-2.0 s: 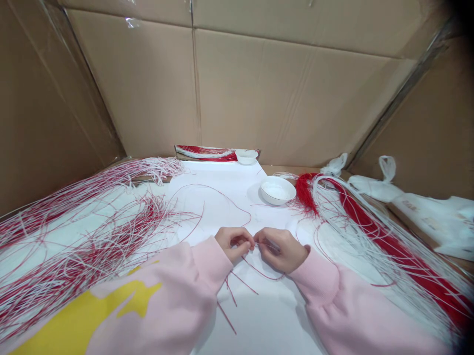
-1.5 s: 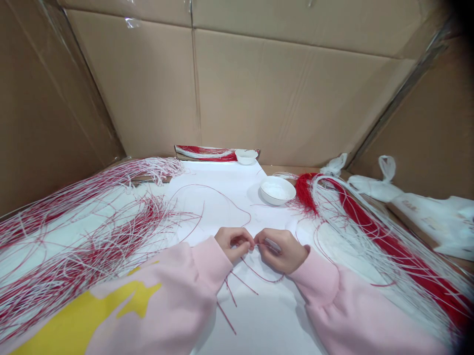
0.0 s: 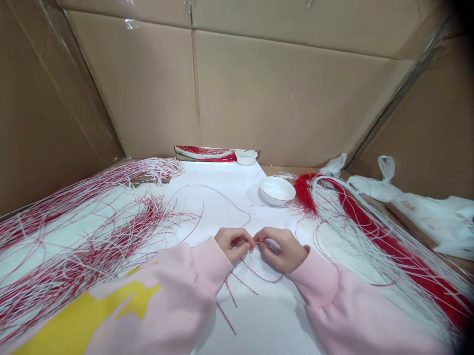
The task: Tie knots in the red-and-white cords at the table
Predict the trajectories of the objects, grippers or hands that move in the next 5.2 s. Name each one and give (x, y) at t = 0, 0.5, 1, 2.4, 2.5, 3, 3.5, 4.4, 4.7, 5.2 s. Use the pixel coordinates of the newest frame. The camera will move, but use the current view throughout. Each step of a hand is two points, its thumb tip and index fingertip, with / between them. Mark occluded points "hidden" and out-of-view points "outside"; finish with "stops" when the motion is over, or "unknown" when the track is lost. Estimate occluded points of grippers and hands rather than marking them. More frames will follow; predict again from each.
left hand: (248, 246)/(253, 248) (246, 249)/(250, 242) (252, 254)/(248, 247) (249, 244)/(250, 245) (250, 243)/(249, 243) (257, 241)/(251, 238) stops

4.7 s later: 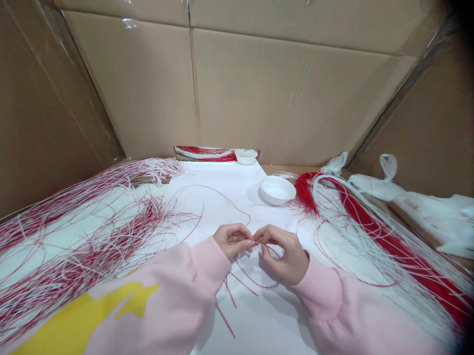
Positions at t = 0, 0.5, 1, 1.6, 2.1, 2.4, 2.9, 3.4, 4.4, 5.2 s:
thin red-and-white cord: (261, 286) (261, 288) (261, 290) (257, 297) (257, 294) (259, 290) stops

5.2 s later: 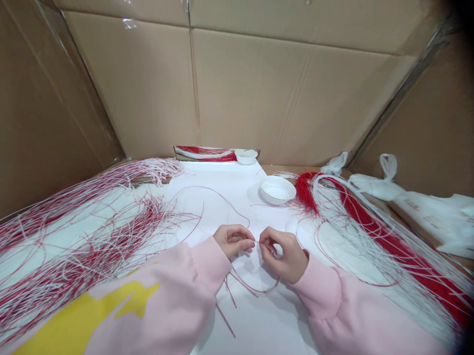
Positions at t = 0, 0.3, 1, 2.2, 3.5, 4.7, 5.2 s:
left hand: (258, 243)/(253, 242) (257, 241)/(253, 241) (257, 247)/(253, 242) (257, 248)/(252, 242) (260, 255)/(256, 251) (256, 249)/(253, 243) (257, 249)/(253, 243)

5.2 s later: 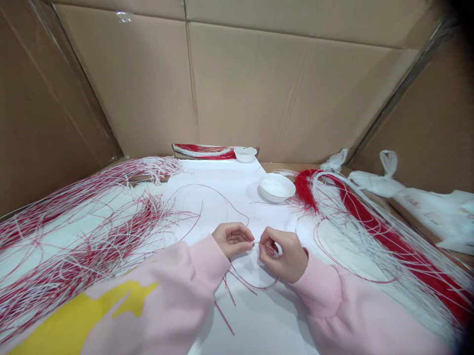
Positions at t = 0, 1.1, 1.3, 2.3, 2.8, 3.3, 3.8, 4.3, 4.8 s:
left hand: (256, 247)/(252, 241) (257, 248)/(255, 244) (258, 251)/(255, 246) (253, 242)/(252, 241) (253, 243)/(252, 243) (252, 242)/(255, 243) (252, 241)/(251, 243) (253, 242)/(251, 245) (252, 238)/(249, 241)

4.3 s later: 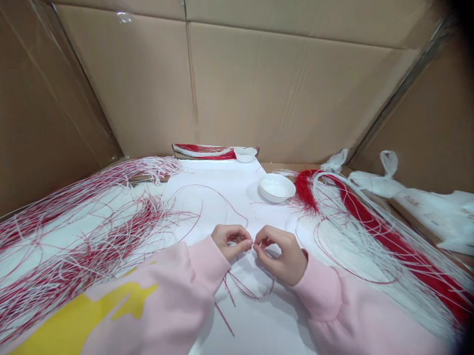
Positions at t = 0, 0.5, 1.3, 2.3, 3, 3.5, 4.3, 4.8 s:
thin red-and-white cord: (257, 298) (256, 294) (257, 290) (255, 293) (256, 286) (258, 283) (268, 259) (264, 249)
left hand: (253, 243)/(251, 245) (252, 239)/(250, 241) (252, 241)/(251, 242) (250, 239)/(248, 242) (239, 223)/(241, 227) (242, 243)/(246, 234) (248, 247)/(253, 235) (244, 248)/(240, 250)
right hand: (259, 247)/(258, 250) (263, 249)/(261, 250) (258, 242)/(252, 241) (255, 244)/(252, 243) (262, 233)/(260, 235) (264, 232)/(263, 234) (282, 210)/(283, 213) (290, 204)/(291, 204)

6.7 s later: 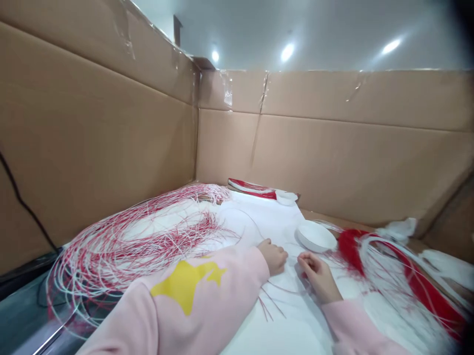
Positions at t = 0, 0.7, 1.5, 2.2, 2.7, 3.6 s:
thin red-and-white cord: (289, 291) (293, 294) (298, 296) stops
left hand: (286, 264)/(282, 260) (290, 265)/(291, 269) (293, 259)/(296, 265) stops
right hand: (297, 257)/(300, 260) (297, 257)/(299, 264) (297, 263)/(304, 269) (298, 265)/(305, 270) stops

